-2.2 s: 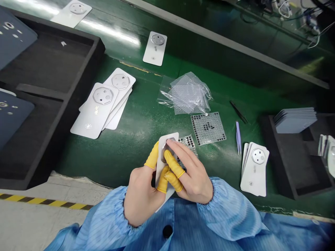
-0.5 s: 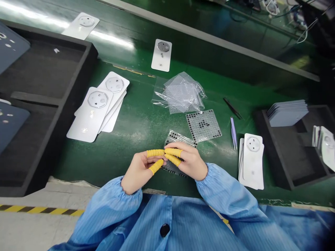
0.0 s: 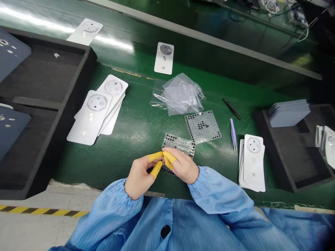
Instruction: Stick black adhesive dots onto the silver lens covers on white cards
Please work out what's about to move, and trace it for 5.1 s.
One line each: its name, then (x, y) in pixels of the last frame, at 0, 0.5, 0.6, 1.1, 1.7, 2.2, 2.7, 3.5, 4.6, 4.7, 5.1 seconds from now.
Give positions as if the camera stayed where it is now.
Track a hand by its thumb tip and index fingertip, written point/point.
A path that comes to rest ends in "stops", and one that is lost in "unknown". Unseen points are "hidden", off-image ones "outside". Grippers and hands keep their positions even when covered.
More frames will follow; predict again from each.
white card with silver lens cover: (164, 58) (164, 58) (164, 58) (158, 46) (176, 161) (171, 159) (170, 157) (170, 153) (167, 159) (158, 164) (112, 164)
clear sheet of black adhesive dots: (177, 153) (160, 163) (160, 164) (165, 157) (151, 150) (151, 150) (151, 150) (151, 150) (151, 150) (153, 151) (158, 153)
left hand: (165, 165)/(166, 157) (148, 109)/(143, 98) (164, 80)/(157, 73) (167, 37)/(163, 37) (179, 175)/(174, 149) (173, 176)/(165, 146) (172, 174)/(168, 147) (171, 174)/(175, 151) (172, 163)/(164, 142) (162, 159)/(159, 147) (115, 149)/(104, 136)
right hand: (166, 161)/(160, 154) (166, 157)/(163, 156) (168, 156)/(164, 155) (176, 152)/(172, 150) (189, 159)/(182, 148) (178, 171)/(174, 156) (180, 170)/(173, 151) (178, 170)/(173, 150) (183, 160)/(192, 137) (172, 166)/(176, 144) (167, 160)/(156, 153)

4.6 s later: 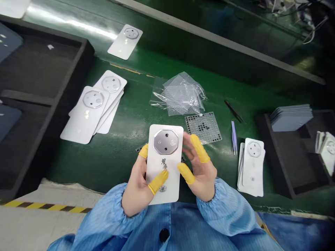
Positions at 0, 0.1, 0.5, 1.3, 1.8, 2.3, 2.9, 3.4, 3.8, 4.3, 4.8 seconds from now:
white card with silver lens cover: (164, 164) (155, 170) (106, 166) (142, 177) (142, 177) (111, 169) (145, 178) (150, 171) (154, 175) (158, 176) (252, 164)
clear sheet of black adhesive dots: (141, 149) (145, 151) (156, 155) (161, 151) (161, 148) (159, 150) (160, 136) (160, 136) (160, 136) (160, 136) (163, 150)
left hand: (170, 167)/(163, 143) (160, 162)/(157, 148) (111, 150)/(99, 135) (157, 164)/(160, 163) (151, 162)/(156, 160) (123, 161)/(116, 136) (151, 180)/(151, 161) (149, 179)/(151, 178) (159, 176)/(156, 154) (157, 164)/(155, 159) (145, 154)/(144, 142)
right hand: (181, 164)/(192, 140) (170, 169)/(175, 147) (165, 162)/(154, 154) (167, 160)/(159, 163) (158, 161)/(153, 158) (161, 155)/(155, 152) (155, 189)/(147, 173) (155, 183)/(147, 164) (162, 180)/(151, 161) (156, 170)/(169, 143) (255, 152)/(272, 143)

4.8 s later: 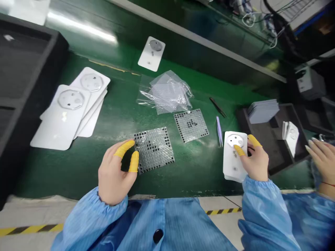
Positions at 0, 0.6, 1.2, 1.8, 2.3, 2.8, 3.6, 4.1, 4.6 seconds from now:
white card with silver lens cover: (152, 54) (152, 54) (152, 54) (152, 54) (162, 51) (165, 152) (162, 160) (160, 157) (166, 165)
clear sheet of black adhesive dots: (154, 149) (154, 145) (154, 149) (152, 156) (155, 158) (150, 149) stops
left hand: (136, 155)/(133, 142) (139, 153)/(136, 154) (153, 160)/(156, 155) (148, 79)/(138, 61) (164, 43)/(157, 40) (169, 172)/(167, 153) (162, 175)/(163, 154) (161, 178)/(169, 157) (163, 179)/(155, 157)
right hand: (237, 144)/(250, 134) (158, 156)/(152, 149) (161, 160)/(151, 157) (156, 159)/(152, 156) (162, 156)/(156, 154) (180, 152)/(180, 143) (172, 167)/(169, 154) (169, 169)/(165, 153) (181, 170)/(178, 155)

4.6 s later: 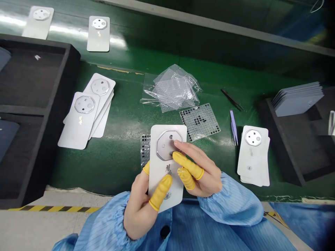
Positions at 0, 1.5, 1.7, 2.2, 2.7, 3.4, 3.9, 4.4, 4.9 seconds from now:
white card with silver lens cover: (167, 166) (166, 172) (160, 172) (156, 167) (133, 189) (133, 189) (133, 189) (100, 176) (142, 176)
clear sheet of black adhesive dots: (146, 150) (146, 150) (146, 150) (146, 150) (147, 148) (153, 150) (154, 153) (149, 153) (143, 139)
left hand: (165, 181)/(158, 157) (171, 172)/(170, 155) (169, 164)/(166, 155) (162, 163)/(158, 157) (138, 162)/(143, 157) (151, 165)/(158, 158) (151, 164)/(156, 162) (111, 165)/(93, 142) (145, 181)/(150, 172)
right hand: (181, 173)/(176, 157) (178, 159)/(185, 140) (172, 163)/(176, 147) (171, 162)/(172, 148) (164, 159)/(157, 151) (157, 156)/(151, 152) (160, 151)/(154, 151) (160, 154)/(151, 148) (156, 185)/(143, 171)

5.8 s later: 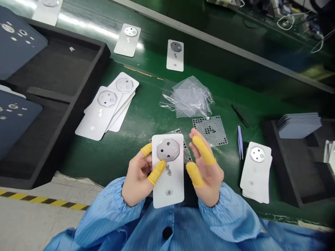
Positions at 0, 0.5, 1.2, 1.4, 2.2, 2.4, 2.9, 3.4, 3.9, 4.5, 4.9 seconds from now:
white card with silver lens cover: (168, 170) (165, 172) (264, 170) (257, 168) stops
white card with silver lens cover: (175, 55) (175, 55) (175, 55) (175, 55) (175, 55) (175, 55) (213, 55) (207, 26) (196, 165) (182, 160) (179, 156)
clear sheet of black adhesive dots: (181, 142) (181, 142) (169, 149) (169, 149) (165, 156) (164, 154) (163, 153) (165, 153) (157, 149) stops
left hand: (170, 162)/(167, 146) (166, 155)/(165, 155) (161, 154)/(157, 136) (163, 154)/(159, 135) (168, 163)/(166, 159) (165, 159)/(163, 156) (214, 56)/(206, 46) (206, 43)/(200, 39) (194, 172)/(184, 151) (188, 176)/(179, 147) (185, 174)/(178, 147)
right hand: (185, 163)/(191, 140) (175, 168)/(187, 136) (270, 158)/(294, 149) (194, 156)/(196, 141) (175, 161)/(166, 158) (174, 155)/(168, 152) (174, 157)/(170, 155) (187, 151)/(185, 146) (196, 152)/(194, 149) (189, 167)/(185, 157) (186, 168)/(181, 153)

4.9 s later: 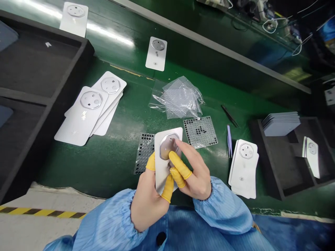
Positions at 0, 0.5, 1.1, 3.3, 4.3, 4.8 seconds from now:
white card with silver lens cover: (167, 160) (153, 159) (140, 158) (158, 169) (255, 165) (263, 169)
clear sheet of black adhesive dots: (145, 153) (155, 153) (160, 164) (149, 151) stops
right hand: (175, 172)/(170, 157) (159, 164)/(157, 147) (160, 164)/(154, 157) (162, 172)/(155, 153) (254, 152)/(274, 139) (215, 165)/(224, 150)

